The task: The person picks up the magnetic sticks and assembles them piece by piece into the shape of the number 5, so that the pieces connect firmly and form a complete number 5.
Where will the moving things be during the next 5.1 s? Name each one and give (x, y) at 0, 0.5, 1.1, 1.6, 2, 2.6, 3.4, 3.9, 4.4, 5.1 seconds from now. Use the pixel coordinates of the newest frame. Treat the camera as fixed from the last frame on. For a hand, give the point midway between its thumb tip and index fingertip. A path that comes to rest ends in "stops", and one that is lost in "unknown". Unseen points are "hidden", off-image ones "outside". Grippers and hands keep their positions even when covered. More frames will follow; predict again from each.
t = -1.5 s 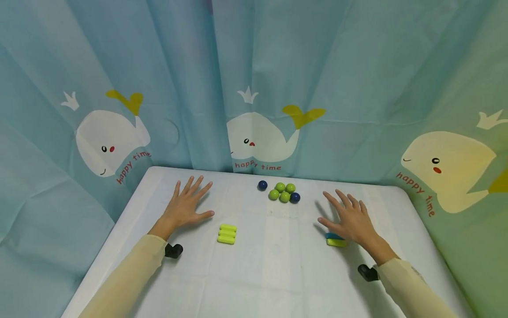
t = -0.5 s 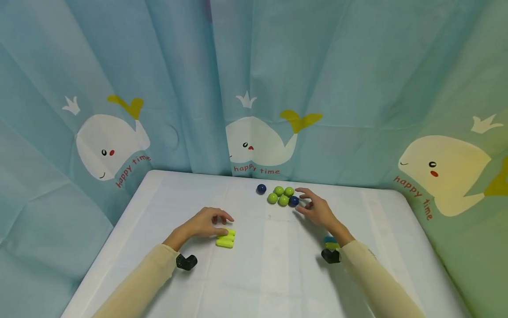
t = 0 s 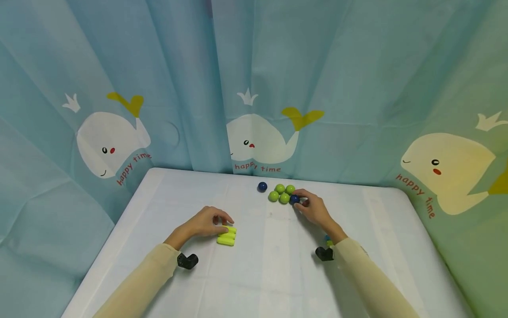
dark blue magnetic ball: (294, 200) (295, 200) (296, 203) (296, 210) (292, 218) (287, 226) stops
lime green magnetic stick: (229, 230) (229, 229) (228, 228) (229, 226) (234, 224) (253, 224) (273, 226) stops
left hand: (240, 228) (240, 227) (240, 229) (242, 227) (247, 225) (265, 225) (285, 227) (287, 226) (287, 226) (277, 197)
right hand: (305, 199) (307, 201) (306, 202) (306, 211) (302, 218) (297, 227) stops

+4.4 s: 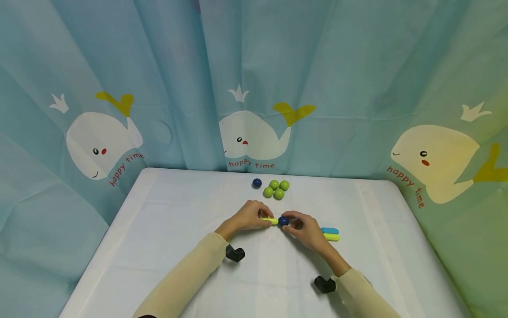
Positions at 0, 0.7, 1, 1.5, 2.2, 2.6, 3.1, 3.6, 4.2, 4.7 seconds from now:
dark blue magnetic ball: (256, 183) (256, 183) (256, 183) (257, 183) (255, 183) (254, 187) (251, 205) (253, 212) stops
left hand: (282, 221) (272, 193) (267, 180) (269, 180) (268, 183) (266, 186) (263, 205) (266, 213) stops

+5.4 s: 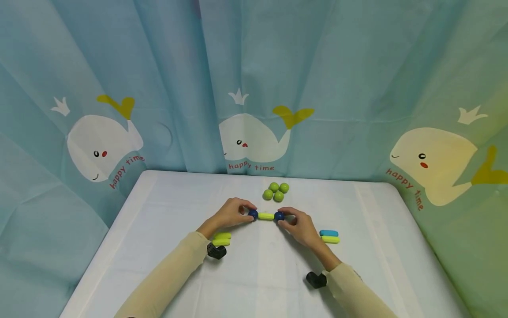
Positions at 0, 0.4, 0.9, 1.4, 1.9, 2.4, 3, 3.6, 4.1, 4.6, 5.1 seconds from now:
left hand: (265, 214) (262, 213) (260, 211) (260, 211) (260, 210) (254, 210) (238, 228) (237, 230) (237, 233) (237, 233) (237, 227)

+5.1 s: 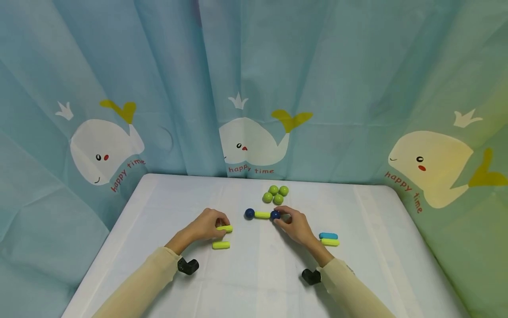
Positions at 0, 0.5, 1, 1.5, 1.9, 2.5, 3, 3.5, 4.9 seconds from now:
lime green magnetic stick: (225, 229) (232, 224) (238, 224) (247, 225) (250, 224) (251, 223) (251, 223) (251, 224) (256, 225)
left hand: (237, 230) (244, 224) (250, 221) (258, 222) (260, 222) (260, 220) (261, 220) (262, 222) (264, 200)

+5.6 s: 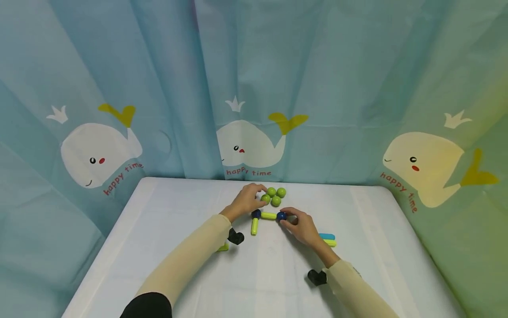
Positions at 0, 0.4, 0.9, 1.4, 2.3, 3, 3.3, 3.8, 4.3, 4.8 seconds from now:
green magnetic ball: (266, 200) (266, 199) (263, 199) (255, 198) (247, 207) (251, 235) stops
left hand: (277, 197) (279, 199) (277, 200) (268, 199) (259, 207) (264, 235) stops
right hand: (291, 216) (291, 217) (290, 216) (290, 217) (291, 215) (291, 213) (292, 213) (292, 213) (292, 208) (283, 209)

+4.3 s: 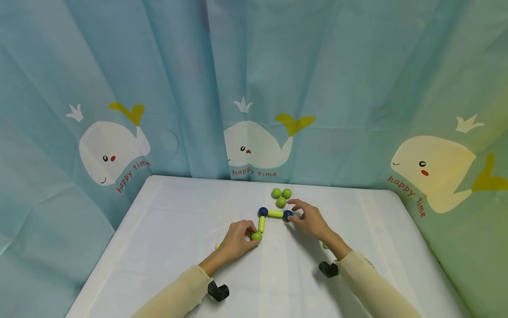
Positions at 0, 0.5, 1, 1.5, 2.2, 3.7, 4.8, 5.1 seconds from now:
right hand: (298, 210) (289, 210) (274, 221) (271, 225) (270, 224) (288, 218) (336, 235) (336, 237)

